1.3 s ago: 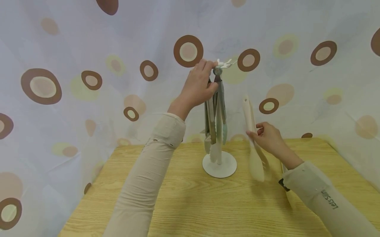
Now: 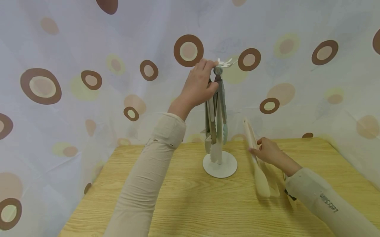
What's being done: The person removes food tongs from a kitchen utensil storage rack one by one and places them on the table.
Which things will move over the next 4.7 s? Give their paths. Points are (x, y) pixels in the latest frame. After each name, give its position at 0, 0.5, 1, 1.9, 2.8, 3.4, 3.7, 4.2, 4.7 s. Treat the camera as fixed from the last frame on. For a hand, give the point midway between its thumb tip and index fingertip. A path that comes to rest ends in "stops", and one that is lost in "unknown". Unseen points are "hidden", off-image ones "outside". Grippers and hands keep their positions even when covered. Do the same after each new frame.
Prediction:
cream plastic tongs: (256, 159) (257, 164) (259, 168) (259, 173) (261, 177) stops
right hand: (255, 146) (255, 151) (256, 157) (257, 162) (255, 167) stops

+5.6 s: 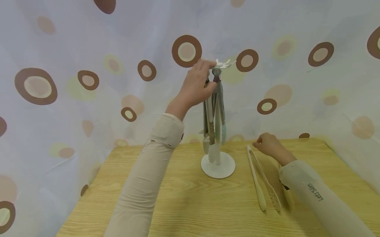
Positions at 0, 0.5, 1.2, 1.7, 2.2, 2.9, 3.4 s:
left hand: (218, 75) (218, 75) (218, 74) (217, 73) (211, 74) (205, 85) (206, 95)
right hand: (256, 144) (253, 130) (250, 102) (248, 92) (248, 89) (246, 79) (244, 63)

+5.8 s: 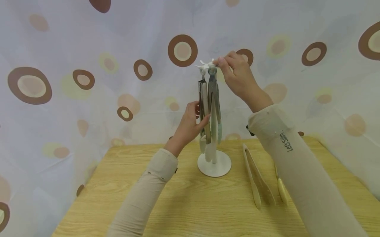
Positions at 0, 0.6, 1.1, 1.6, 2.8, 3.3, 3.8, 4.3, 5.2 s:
steel tongs with white tips: (205, 117) (205, 118) (204, 118) (202, 115) (189, 117) (185, 130) (183, 146) (183, 157) (183, 168)
left hand: (209, 109) (209, 110) (208, 110) (206, 108) (195, 111) (191, 120) (189, 132) (191, 140) (188, 143)

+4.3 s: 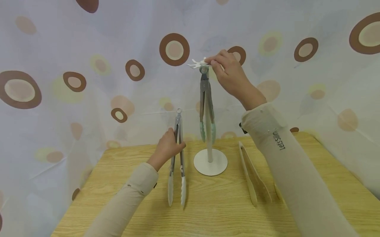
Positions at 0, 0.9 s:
steel tongs with white tips: (178, 157) (178, 168)

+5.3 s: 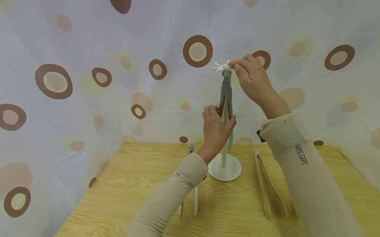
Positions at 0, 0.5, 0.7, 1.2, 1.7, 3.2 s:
steel tongs with teal tips: (226, 109) (226, 109) (226, 108) (226, 107) (226, 107) (208, 111)
left hand: (231, 113) (231, 114) (231, 114) (230, 112) (230, 112) (214, 117)

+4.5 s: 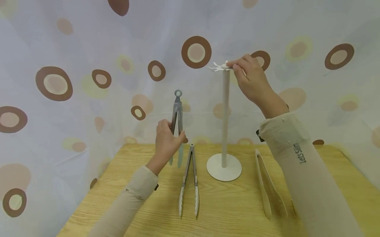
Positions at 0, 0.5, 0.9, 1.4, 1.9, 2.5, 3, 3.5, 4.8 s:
steel tongs with teal tips: (177, 128) (173, 137) (171, 145) (168, 153) (166, 159) (164, 165) (165, 166) (166, 168) (167, 171)
left hand: (183, 130) (180, 136) (178, 143) (175, 148) (174, 153) (173, 157) (174, 159) (174, 160) (175, 164)

